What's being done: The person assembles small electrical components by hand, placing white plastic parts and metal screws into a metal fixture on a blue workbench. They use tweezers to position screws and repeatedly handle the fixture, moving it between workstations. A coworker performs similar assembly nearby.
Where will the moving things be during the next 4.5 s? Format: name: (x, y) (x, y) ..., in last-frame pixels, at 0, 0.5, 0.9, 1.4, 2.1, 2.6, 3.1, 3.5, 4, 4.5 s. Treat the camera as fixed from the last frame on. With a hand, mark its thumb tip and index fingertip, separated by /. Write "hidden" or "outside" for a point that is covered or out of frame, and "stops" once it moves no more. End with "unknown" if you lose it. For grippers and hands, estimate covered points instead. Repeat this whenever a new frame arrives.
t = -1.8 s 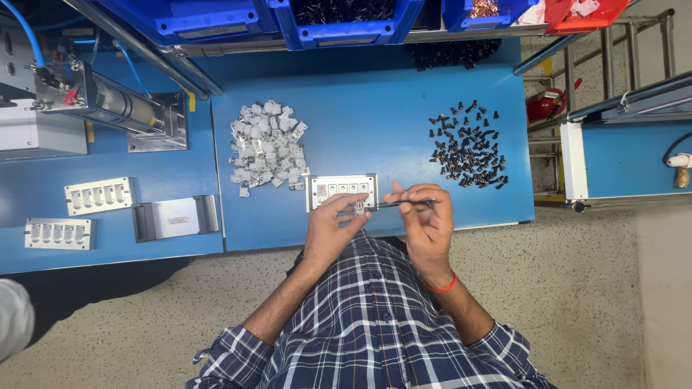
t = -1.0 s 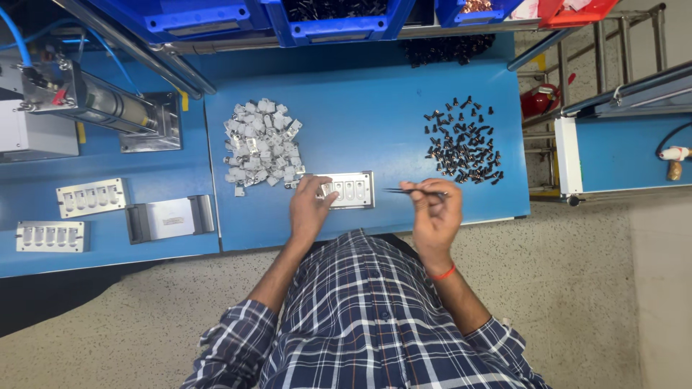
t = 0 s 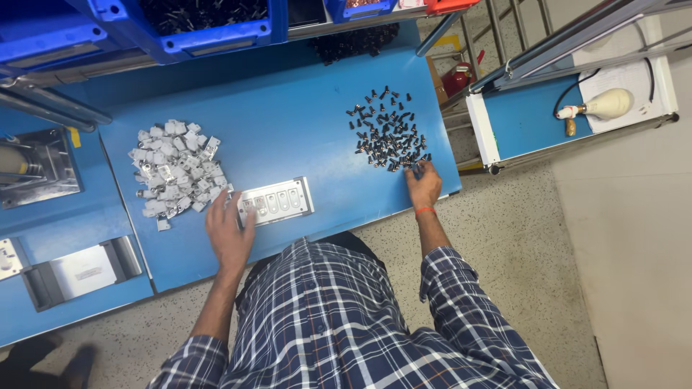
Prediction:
black tweezers: (417, 172) (417, 165) (411, 166) (404, 168) (329, 216) (315, 209) (318, 216) (339, 193) (412, 184) (431, 168)
small white plastic housing: hidden hidden (154, 225) (232, 214) (292, 215) (289, 216) (289, 219) (263, 201) hidden hidden
left hand: (253, 211)/(237, 194) (188, 215)/(147, 214) (166, 215)/(143, 218) (239, 221)/(228, 208) (303, 223)/(301, 204) (298, 223)/(296, 204) (300, 226)/(297, 205) (272, 206)/(265, 193) (270, 208)/(266, 195) (221, 218)/(213, 207)
right hand: (407, 169)/(419, 164) (399, 162)/(414, 152) (405, 163)/(418, 153) (388, 165)/(393, 159) (302, 215)/(301, 204) (323, 212)/(325, 207) (315, 218)/(315, 219) (343, 193)/(345, 191) (410, 180)/(408, 173) (423, 167)/(432, 156)

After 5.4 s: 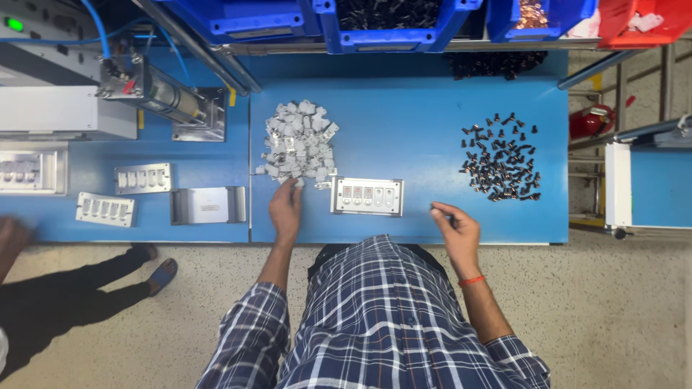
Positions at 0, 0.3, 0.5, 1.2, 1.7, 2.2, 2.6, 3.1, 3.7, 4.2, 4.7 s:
black tweezers: (451, 219) (429, 221) (422, 222) (437, 206) (427, 216) (449, 203) (507, 217) (538, 207) (536, 214) (439, 224) (411, 217)
small white plastic housing: (298, 184) (331, 191) (375, 209) (393, 218) (392, 216) (376, 196) stops
small white plastic housing: hidden hidden hidden hidden hidden hidden hidden hidden hidden (315, 188) (348, 201)
small black screw-like part: (434, 205) (401, 213) (388, 215) hidden hidden hidden hidden hidden hidden hidden hidden
small black screw-like part: hidden hidden hidden hidden hidden hidden hidden hidden (525, 203) (416, 215) (383, 209)
left hand: (300, 184)/(295, 177) (327, 189)/(330, 184) (369, 208)/(376, 204) (397, 230)/(402, 211) (397, 227)/(401, 209) (384, 202)/(384, 189) (375, 203)/(376, 188) (357, 200)/(358, 185) (321, 191)/(311, 175) (320, 189)/(312, 186) (363, 203)/(356, 182)
right hand: (434, 213)/(435, 204) (406, 220)/(404, 212) (397, 222)/(394, 213) (424, 205)/(424, 198) (430, 216)/(431, 216) (454, 202)/(460, 200) (500, 208)/(502, 202) (529, 205)/(540, 193) (523, 198)/(529, 195) (417, 222)/(418, 215) (386, 217)/(385, 204)

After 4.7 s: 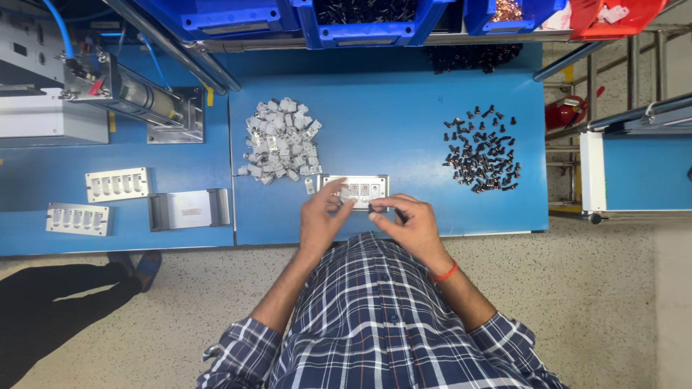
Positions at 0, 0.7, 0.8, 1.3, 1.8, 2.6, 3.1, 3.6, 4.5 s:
black tweezers: (400, 215) (398, 225) (402, 221) (419, 194) (403, 213) (438, 209) (455, 215) (449, 195) (389, 190)
five-slot metal fixture plate: (354, 191) (354, 191) (354, 191) (354, 191) (354, 191) (354, 191) (354, 191) (358, 188) (180, 202)
small white plastic housing: (343, 192) (343, 192) (343, 192) (343, 192) (343, 192) hidden hidden (349, 186) (170, 202)
small white plastic housing: (354, 190) (354, 190) (354, 190) (354, 190) (354, 190) hidden hidden (359, 186) (182, 200)
small white plastic housing: (364, 190) (364, 190) (364, 190) (364, 190) (364, 190) hidden hidden (367, 187) (190, 201)
small white plastic housing: (336, 201) (367, 210) (369, 211) (366, 204) (371, 210) (370, 194) (373, 192) (379, 187) (202, 199)
left hand: (351, 203)/(343, 182) (372, 213)/(378, 192) (374, 213)/(379, 194) (375, 212)/(372, 192) (378, 219)/(378, 199) (381, 201)/(376, 186) (377, 200)/(362, 179) (350, 182)/(353, 178) (150, 205)/(159, 209)
right hand: (375, 216)/(373, 204) (376, 218)/(378, 208) (378, 216)/(381, 207) (404, 195)/(400, 188) (405, 210)/(400, 214) (442, 209)/(439, 209) (459, 215)/(456, 213) (455, 191)/(456, 184) (394, 182)/(396, 175)

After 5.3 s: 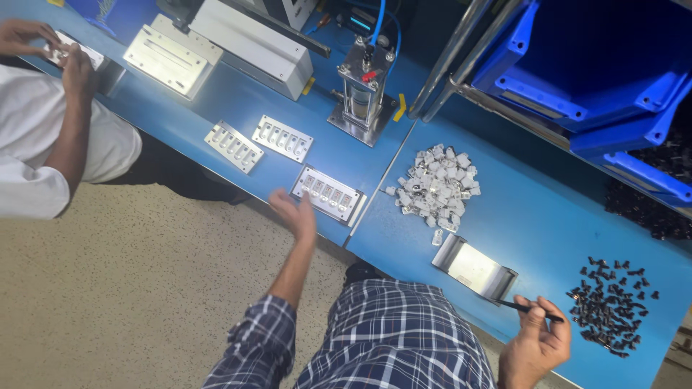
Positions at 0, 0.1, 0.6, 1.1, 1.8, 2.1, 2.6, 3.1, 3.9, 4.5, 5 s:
black tweezers: (531, 310) (530, 308) (528, 309) (555, 337) outside (637, 388) (647, 381) (612, 377) (580, 347) (613, 364) (600, 369)
five-slot metal fixture plate: (282, 138) (282, 138) (281, 143) (414, 213) (466, 271) stops
small white plastic housing: hidden hidden hidden hidden hidden hidden hidden hidden (581, 344) (577, 345) (556, 324)
small black screw-like part: hidden hidden hidden hidden hidden hidden hidden (602, 356) (548, 328) hidden hidden
left hand: (305, 192)/(284, 189) (286, 163)/(260, 145) (283, 164)/(309, 133) (422, 234)/(433, 202) (480, 302)/(511, 279) (480, 303)/(511, 278) (491, 247)/(502, 238) (474, 240)/(483, 238) (536, 334)/(547, 318) (536, 338)/(542, 320) (521, 317)/(527, 303)
right hand: (537, 305)/(539, 300) (538, 301)/(540, 296) (534, 304)/(535, 296) (554, 328)/(554, 314) (609, 385)/(617, 381) (626, 374)/(646, 369) (640, 369)/(654, 366) (600, 361)/(603, 358) (554, 333)/(557, 332) (615, 367)/(616, 366) (589, 358)/(586, 359)

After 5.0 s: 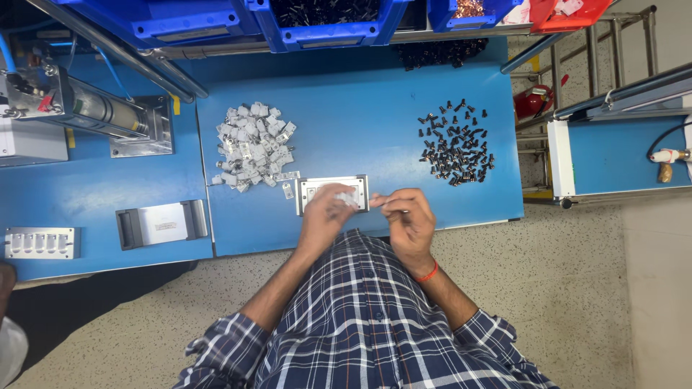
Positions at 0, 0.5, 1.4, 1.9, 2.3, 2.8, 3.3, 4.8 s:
black tweezers: (398, 210) (462, 197) (489, 177) (437, 199) (392, 209) (400, 209) (402, 203) (444, 193)
small white plastic housing: (347, 199) (309, 192) stops
small white plastic housing: hidden hidden hidden (289, 193) (346, 199) (361, 205) (360, 205) (322, 193)
small black screw-like part: hidden hidden hidden (419, 193) (364, 209) (366, 206) hidden hidden
left hand: (354, 206)/(353, 191) (312, 200)/(306, 186) (282, 190)/(260, 180) (297, 196)/(289, 187) (353, 209)/(348, 193) (363, 214)/(367, 187) (365, 216)/(367, 194) (328, 199)/(322, 186)
right hand: (386, 207)/(384, 210) (463, 193)/(466, 188) (480, 178)/(490, 166) (420, 198)/(420, 190) (368, 217)/(365, 206) (372, 211)/(371, 203) (379, 200)/(386, 200) (445, 187)/(452, 188)

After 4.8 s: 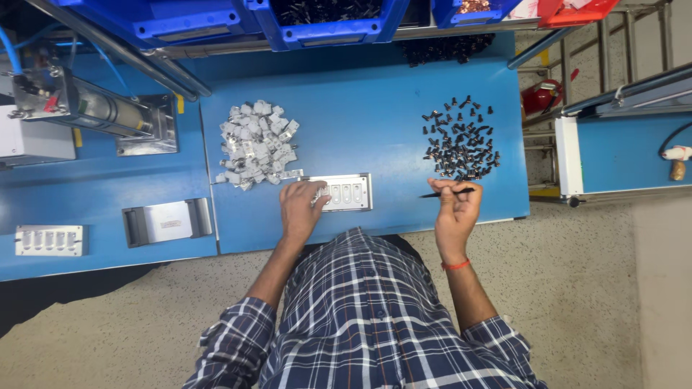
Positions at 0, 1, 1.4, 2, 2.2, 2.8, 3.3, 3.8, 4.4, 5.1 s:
black tweezers: (446, 193) (500, 179) (444, 204) (391, 216) (384, 221) (398, 203) (395, 215) (408, 200) (498, 197) (499, 182)
small white plastic housing: hidden hidden hidden (314, 200) (348, 217) (356, 213) (361, 212) (339, 195) (339, 193) (339, 190)
small black screw-like part: hidden hidden (428, 195) (364, 210) (354, 218) hidden hidden hidden hidden hidden
left hand: (329, 198)/(323, 185) (274, 187)/(256, 177) (283, 172)/(260, 173) (317, 206)/(316, 190) (344, 221)/(351, 207) (359, 222)/(364, 201) (366, 223)/(370, 202) (345, 203)/(345, 188) (335, 203)/(335, 188) (280, 185)/(256, 177)
right hand: (446, 187)/(453, 188) (490, 174)/(496, 169) (431, 200)/(432, 195) (372, 215)/(368, 207) (361, 223)/(357, 213) (388, 209)/(383, 201) (396, 215)/(397, 215) (410, 198)/(413, 195) (488, 193)/(494, 185) (489, 173)/(494, 167)

